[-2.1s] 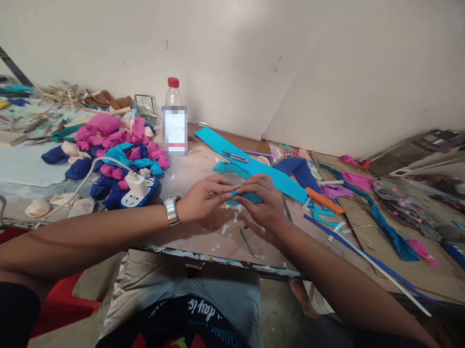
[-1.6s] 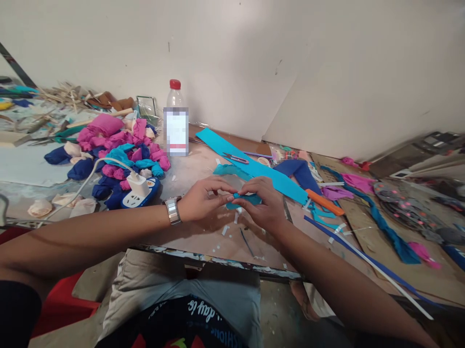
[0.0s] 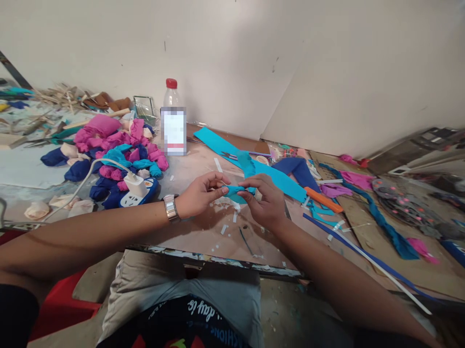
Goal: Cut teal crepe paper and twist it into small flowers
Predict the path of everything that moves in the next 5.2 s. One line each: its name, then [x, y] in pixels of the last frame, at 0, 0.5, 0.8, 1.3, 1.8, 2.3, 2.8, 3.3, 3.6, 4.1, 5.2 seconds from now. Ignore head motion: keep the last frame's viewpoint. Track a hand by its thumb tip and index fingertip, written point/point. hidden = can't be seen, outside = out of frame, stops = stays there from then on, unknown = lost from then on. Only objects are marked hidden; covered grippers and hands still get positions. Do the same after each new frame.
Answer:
left hand: [234, 190]/[229, 186] [233, 196]/[232, 184] [232, 195]/[233, 186] [231, 191]/[230, 188] [232, 194]/[233, 188] [234, 196]/[235, 188] [232, 193]/[233, 189] [232, 192]/[233, 186] [233, 195]/[235, 189] [234, 194]/[233, 189] [231, 194]/[236, 175]
right hand: [238, 191]/[238, 187] [229, 197]/[227, 192] [229, 198]/[229, 192] [231, 194]/[235, 193] [230, 196]/[235, 194] [233, 193]/[236, 193] [232, 192]/[237, 191] [230, 194]/[237, 194] [229, 195]/[236, 195] [232, 192]/[236, 193] [232, 193]/[227, 188]

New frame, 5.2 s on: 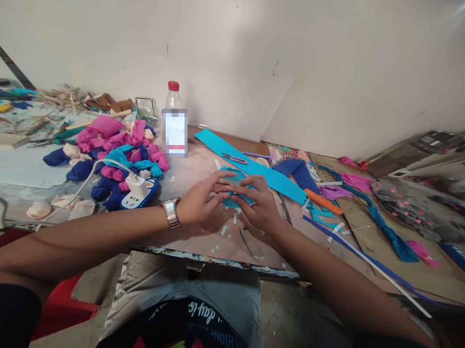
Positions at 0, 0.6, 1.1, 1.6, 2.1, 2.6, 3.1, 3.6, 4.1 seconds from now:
left hand: [232, 195]/[237, 177] [231, 187]/[226, 180] [229, 190]/[228, 187] [232, 194]/[234, 185] [233, 196]/[233, 191] [233, 194]/[234, 191] [234, 195]/[235, 192] [233, 194]/[234, 192] [230, 193]/[232, 185]
right hand: [232, 195]/[228, 189] [243, 189]/[243, 185] [239, 190]/[239, 186] [232, 196]/[232, 189] [233, 194]/[236, 192] [234, 194]/[236, 193] [232, 195]/[235, 192] [233, 194]/[235, 195] [230, 197]/[233, 194]

